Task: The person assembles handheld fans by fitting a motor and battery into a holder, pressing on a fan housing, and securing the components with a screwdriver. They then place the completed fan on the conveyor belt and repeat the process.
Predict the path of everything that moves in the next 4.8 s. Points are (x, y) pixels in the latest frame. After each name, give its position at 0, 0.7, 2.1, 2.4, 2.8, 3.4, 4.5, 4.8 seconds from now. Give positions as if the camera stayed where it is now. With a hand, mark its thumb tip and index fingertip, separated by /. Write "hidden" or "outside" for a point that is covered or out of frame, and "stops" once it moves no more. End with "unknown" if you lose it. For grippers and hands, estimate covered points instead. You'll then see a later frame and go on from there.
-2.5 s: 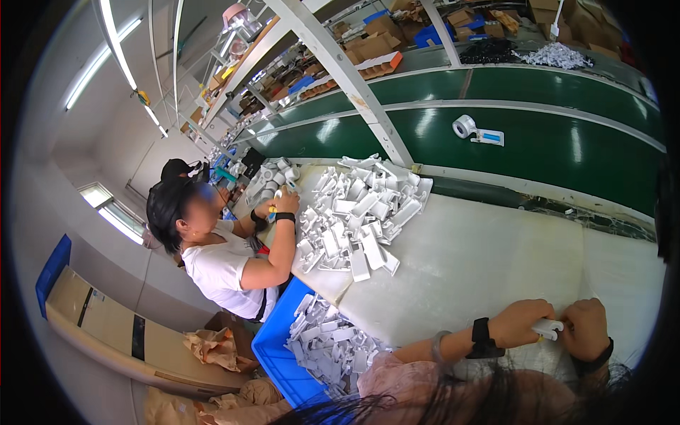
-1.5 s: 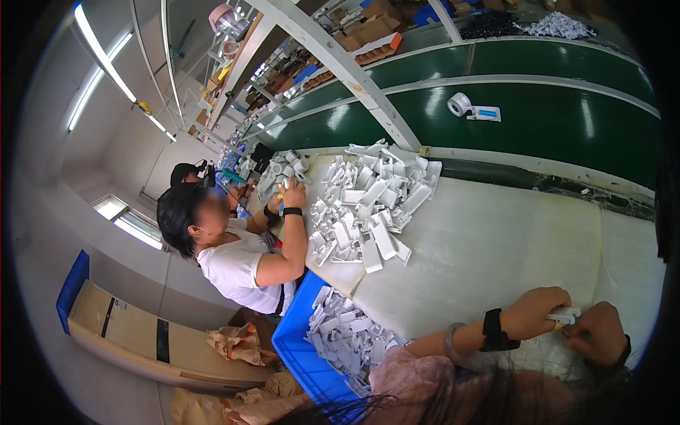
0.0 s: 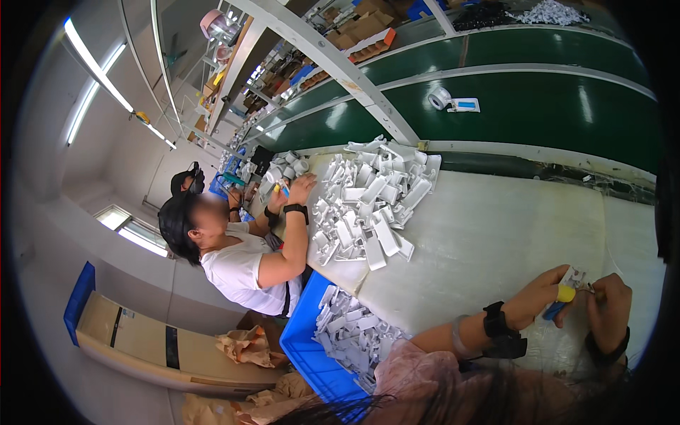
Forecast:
left hand: (573, 285)/(582, 282) (568, 273)/(573, 283) (571, 287)/(576, 286) (564, 288)/(569, 281) (556, 291)/(566, 268) (561, 298)/(570, 281) (564, 295)/(571, 281) (566, 287)/(572, 280)
right hand: (594, 295)/(600, 291) (589, 297)/(594, 290) (585, 300)/(588, 290) (582, 300)/(585, 291) (576, 301)/(580, 296) (580, 300)/(582, 297) (573, 302)/(578, 297) (573, 298)/(579, 291)

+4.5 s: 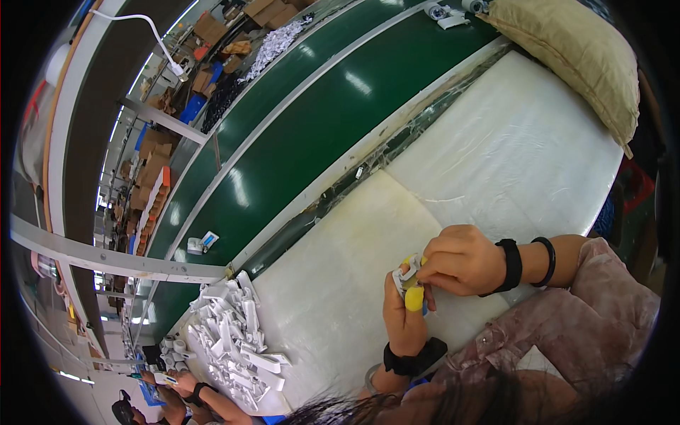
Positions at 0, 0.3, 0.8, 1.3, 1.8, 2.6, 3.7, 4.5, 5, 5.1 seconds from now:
white handheld fan assembly with blue battery: (409, 280) (413, 275) (418, 268) (427, 231) (426, 229) (409, 265) (401, 275) (402, 266) (309, 202) (301, 190)
left hand: (415, 284)/(414, 264) (411, 276)/(413, 263) (375, 268)/(400, 262) (394, 261)/(392, 253) (395, 259)/(391, 253) (379, 271)/(377, 264) (383, 275)/(381, 271) (383, 270)/(379, 266) (286, 201)/(292, 196) (287, 199)/(281, 197)
right hand: (430, 279)/(427, 276) (428, 274)/(423, 270) (448, 286)/(416, 245) (451, 260)/(417, 226) (455, 263)/(417, 229) (436, 277)/(415, 228) (420, 258)/(414, 237) (417, 236)/(414, 235) (418, 211)/(414, 215) (418, 209)/(411, 206)

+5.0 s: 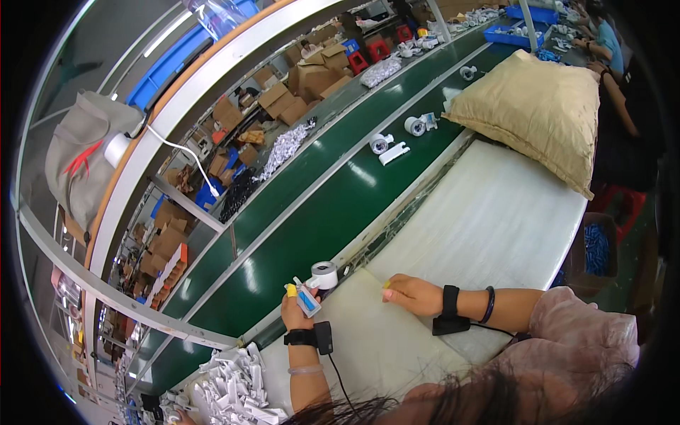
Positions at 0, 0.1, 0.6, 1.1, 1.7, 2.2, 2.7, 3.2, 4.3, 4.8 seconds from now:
white handheld fan assembly with blue battery: (312, 291) (305, 282) (253, 294) stops
white handheld fan assembly with blue battery: (388, 149) (388, 149) (388, 149) (388, 149) (360, 164) (355, 167) (358, 167) (369, 240) (347, 315) (381, 279)
left hand: (291, 289)/(296, 286) (292, 288)/(287, 286) (363, 298)/(371, 290) (371, 298)/(381, 290) (375, 290)/(384, 282) (381, 289)/(390, 283) (386, 287)/(394, 282) (368, 282)/(385, 277) (396, 296)/(391, 291) (396, 302)/(395, 292)
right hand: (387, 296)/(387, 299) (386, 294)/(384, 292) (390, 211)/(384, 196) (391, 166)/(384, 159) (397, 169)/(388, 163) (384, 165)/(386, 162) (392, 151)/(389, 149) (415, 190)/(399, 191) (417, 297)/(412, 290) (412, 286)/(407, 281)

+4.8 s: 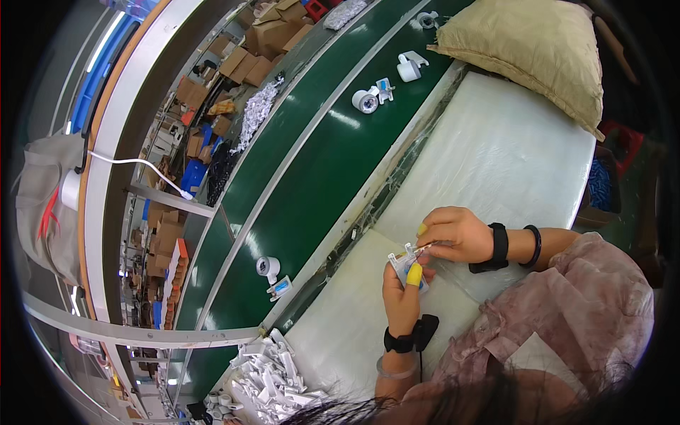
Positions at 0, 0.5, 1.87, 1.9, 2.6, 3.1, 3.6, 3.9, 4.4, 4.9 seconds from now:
white handheld fan assembly with blue battery: (407, 268) (409, 277) (406, 279) (406, 278) (416, 270) (417, 269) (417, 268) (418, 269) stops
left hand: (416, 268)/(412, 256) (407, 277)/(404, 253) (395, 269)/(397, 254) (396, 269)/(396, 254) (414, 272)/(416, 256) (418, 274)/(418, 257) (422, 277)/(414, 256) (419, 276)/(413, 257) (420, 274)/(419, 259) (419, 273)/(424, 261)
right hand: (431, 250)/(426, 245) (429, 278)/(424, 273) (432, 274)/(424, 269) (432, 271)/(424, 266) (430, 267)/(426, 263) (431, 267)/(428, 263) (431, 267)/(428, 263) (431, 267)/(427, 263) (431, 272)/(425, 268) (433, 273)/(428, 267)

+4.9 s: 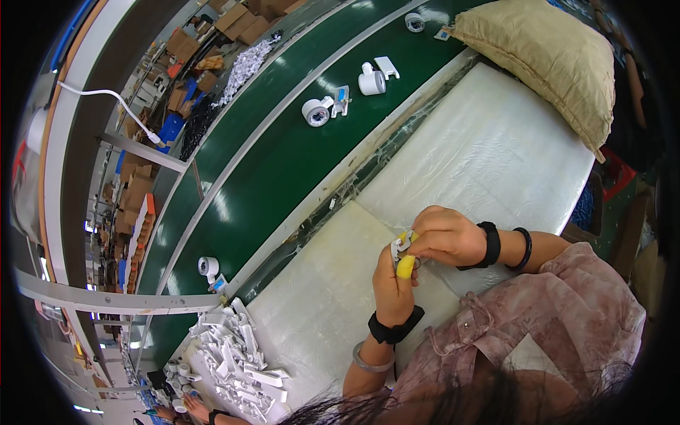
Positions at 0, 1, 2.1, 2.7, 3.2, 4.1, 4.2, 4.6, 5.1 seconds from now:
white handheld fan assembly with blue battery: (403, 251) (355, 296) (215, 229) stops
white handheld fan assembly with blue battery: (325, 108) (325, 108) (302, 131) (320, 155) (359, 215) (394, 228) (383, 237) (376, 251) (379, 252)
left hand: (404, 255)/(409, 242) (354, 228)/(382, 224) (362, 238)/(373, 229) (347, 243)/(336, 227) (378, 227)/(365, 214) (381, 236)/(386, 231) (374, 241)/(378, 237) (371, 244)/(378, 234) (368, 247)/(379, 233)
right hand: (418, 257)/(416, 250) (428, 242)/(404, 212) (309, 135)/(296, 113) (304, 162)/(296, 166) (380, 227)/(349, 223) (411, 238)/(410, 231) (404, 242)/(403, 241) (399, 226)/(396, 222) (397, 242)/(395, 241)

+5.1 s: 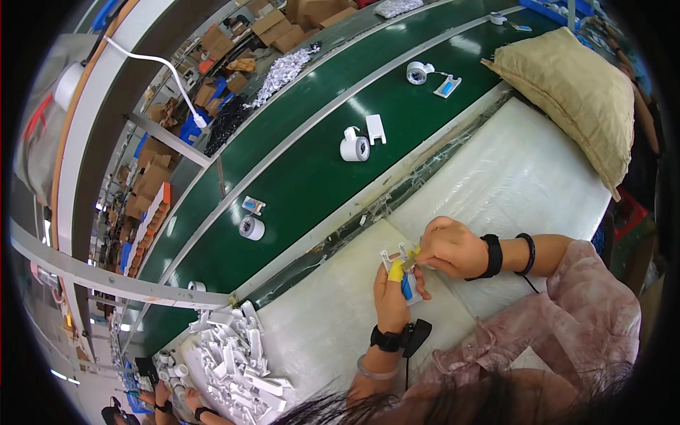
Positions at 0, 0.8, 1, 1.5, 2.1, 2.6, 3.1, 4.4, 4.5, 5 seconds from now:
white handheld fan assembly with blue battery: (403, 273) (407, 273) (407, 272) (411, 267) (407, 271) (403, 262) (405, 246) (401, 272) (400, 275) (373, 274)
left hand: (394, 266)/(405, 254) (409, 278)/(412, 255) (410, 277)/(410, 253) (415, 277)/(407, 252) (400, 269)/(406, 253) (373, 258)/(389, 250) (386, 258)/(397, 249) (372, 257)/(400, 242) (371, 257)/(397, 241) (350, 259)/(359, 243)
right hand: (424, 264)/(424, 262) (424, 270)/(420, 267) (423, 268)/(419, 264) (425, 268)/(424, 262) (422, 275)/(414, 248) (438, 266)/(415, 228) (434, 235)/(411, 206) (368, 257)/(378, 248) (359, 258)/(376, 252) (381, 270)/(377, 261)

